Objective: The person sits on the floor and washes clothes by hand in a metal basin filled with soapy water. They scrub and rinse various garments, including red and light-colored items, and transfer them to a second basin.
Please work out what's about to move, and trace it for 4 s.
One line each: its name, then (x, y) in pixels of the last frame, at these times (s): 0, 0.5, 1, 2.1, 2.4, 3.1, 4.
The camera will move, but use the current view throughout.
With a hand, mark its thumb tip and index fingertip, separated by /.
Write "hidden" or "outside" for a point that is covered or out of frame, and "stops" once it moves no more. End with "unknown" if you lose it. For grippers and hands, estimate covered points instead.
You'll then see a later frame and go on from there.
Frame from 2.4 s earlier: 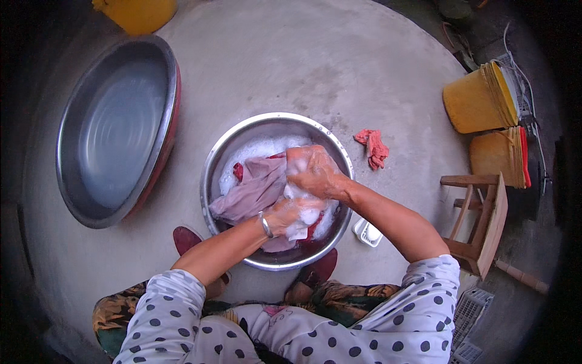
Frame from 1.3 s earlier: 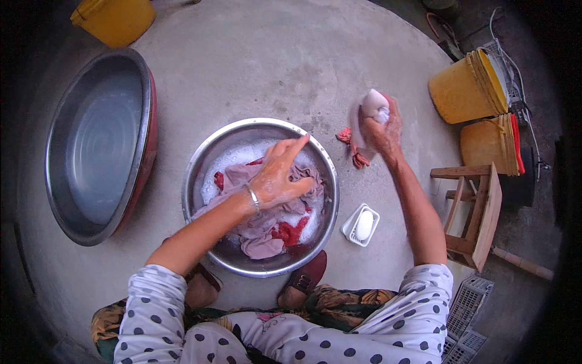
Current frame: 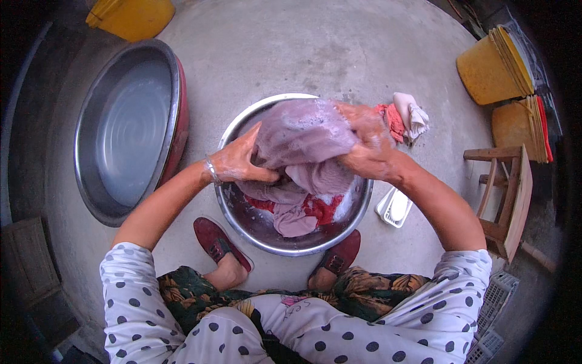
mauve garment: (302, 146) (290, 158) (302, 145) (310, 165) (307, 161) (323, 144) (330, 158)
left hand: (269, 170)/(279, 130) (248, 135)/(257, 120) (247, 143)/(264, 130) (297, 134)/(313, 136) (298, 136)/(312, 141) (300, 119)/(309, 111) (303, 162)/(311, 139)
right hand: (327, 141)/(311, 123) (331, 123)/(335, 130) (331, 122)/(331, 128) (297, 136)/(300, 132) (306, 122)/(306, 122) (339, 109)/(336, 101) (333, 141)/(320, 129)

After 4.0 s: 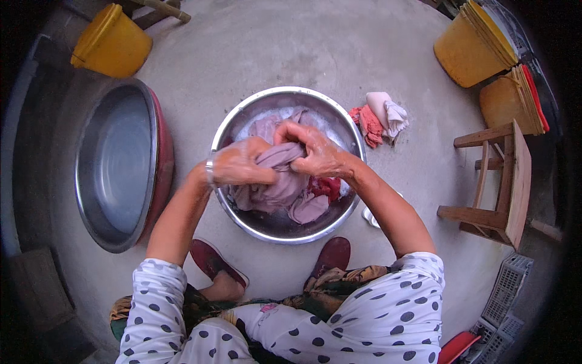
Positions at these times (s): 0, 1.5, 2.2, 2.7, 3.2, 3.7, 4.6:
mauve garment: (281, 177) (272, 160) (295, 162) (273, 171) (280, 167) (286, 173) (272, 161)
left hand: (267, 181)/(278, 157) (249, 151)/(262, 130) (275, 151)/(289, 151) (254, 155)/(277, 137) (260, 137)/(279, 135) (282, 146)/(292, 145) (232, 102)/(236, 96)
right hand: (298, 156)/(284, 146) (302, 151)/(293, 139) (275, 161)/(279, 155) (285, 170)/(276, 143) (260, 168)/(263, 159) (279, 139)/(286, 148) (289, 145)/(303, 129)

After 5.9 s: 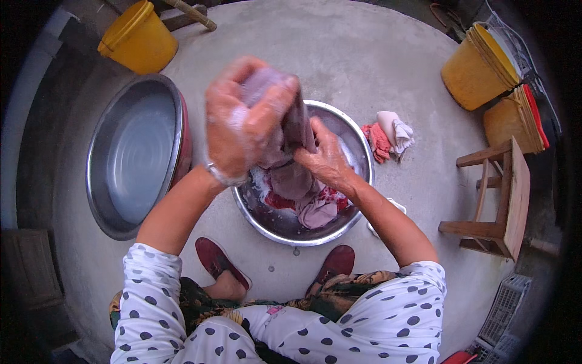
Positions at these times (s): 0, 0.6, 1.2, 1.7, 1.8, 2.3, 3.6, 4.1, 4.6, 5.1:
mauve garment: (284, 127) (295, 143) (308, 175) (309, 160) (307, 173) (307, 184) (306, 191) (302, 176) (319, 176) (293, 175)
left hand: (289, 83)/(274, 87) (262, 115)/(266, 119) (268, 178)/(274, 166) (281, 134)/(296, 133) (282, 134)/(306, 140) (305, 151)/(311, 154) (298, 158)/(308, 159) (288, 144)/(299, 143) (287, 155)/(295, 157) (279, 172)/(278, 168)
right hand: (298, 144)/(301, 130) (338, 118)/(338, 123) (323, 143)/(332, 148) (333, 125)/(329, 118) (303, 147)/(302, 139) (303, 141)/(308, 137) (297, 146)/(300, 151) (319, 147)/(314, 139) (283, 172)/(287, 169) (293, 179)/(301, 149)

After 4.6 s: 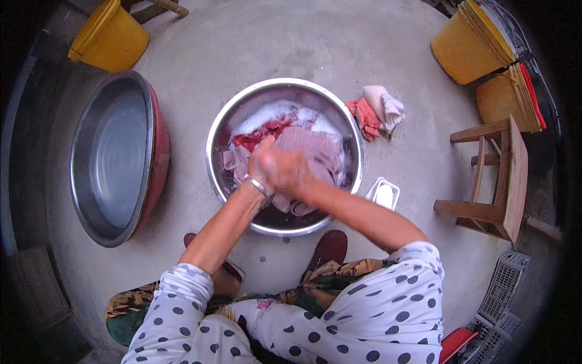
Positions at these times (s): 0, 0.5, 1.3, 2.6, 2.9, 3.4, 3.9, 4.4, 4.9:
mauve garment: (305, 159) (273, 161) (272, 147) (290, 170) (295, 162) (271, 165) (281, 180) (265, 153) (294, 163)
left hand: (269, 138)/(277, 141) (257, 158)/(257, 153) (255, 175)/(259, 150) (290, 150)/(298, 150) (283, 172)/(279, 159) (261, 120)/(281, 125) (271, 140)/(281, 139) (236, 136)/(256, 123) (262, 129)/(275, 134)
right hand: (265, 157)/(270, 154) (272, 165)/(280, 132) (301, 147)/(306, 132) (288, 118)/(297, 126) (293, 147)/(298, 127) (285, 135)/(280, 132) (270, 141)/(276, 138) (287, 151)/(280, 133) (260, 160)/(262, 145)

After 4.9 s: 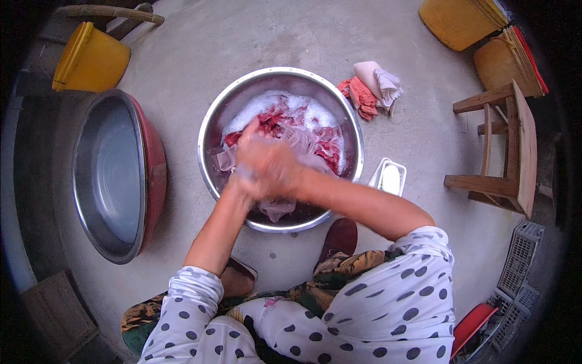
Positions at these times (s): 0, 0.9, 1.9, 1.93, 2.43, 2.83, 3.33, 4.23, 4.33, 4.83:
mauve garment: (289, 157) (262, 162) (288, 170) (285, 169) (259, 155) (286, 155) (278, 162) (265, 163) (265, 162) (238, 127)
left hand: (251, 125)/(265, 128) (234, 130)/(244, 123) (271, 129)/(285, 131) (272, 126)/(286, 129) (197, 108)/(223, 106) (256, 127)/(271, 129) (251, 111)/(270, 118) (233, 126)/(238, 110) (235, 122)/(245, 106) (282, 160)/(281, 140)
right hand: (252, 158)/(253, 142) (280, 152)/(272, 127) (266, 115)/(276, 121) (267, 111)/(277, 121) (299, 132)/(291, 119) (271, 127)/(266, 122) (275, 98)/(281, 105) (295, 135)/(292, 121) (281, 137)/(277, 123) (308, 183)/(302, 154)

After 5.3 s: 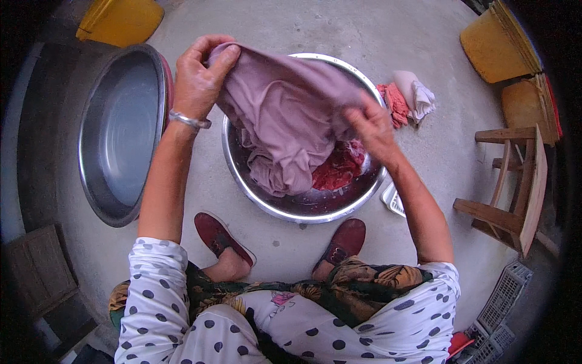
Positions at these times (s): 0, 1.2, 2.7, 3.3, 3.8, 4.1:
mauve garment: (282, 118) (303, 123) (281, 127) (280, 145) (300, 129) (300, 129)
left hand: (237, 47)/(231, 46) (227, 107)/(238, 99) (243, 124)/(260, 110) (233, 148)/(244, 128) (265, 133)/(273, 116) (261, 137)/(269, 119)
right hand: (346, 110)/(336, 97) (384, 91)/(375, 92) (383, 72)/(374, 82) (315, 158)/(299, 133) (387, 92)/(390, 93) (388, 93)/(388, 93)

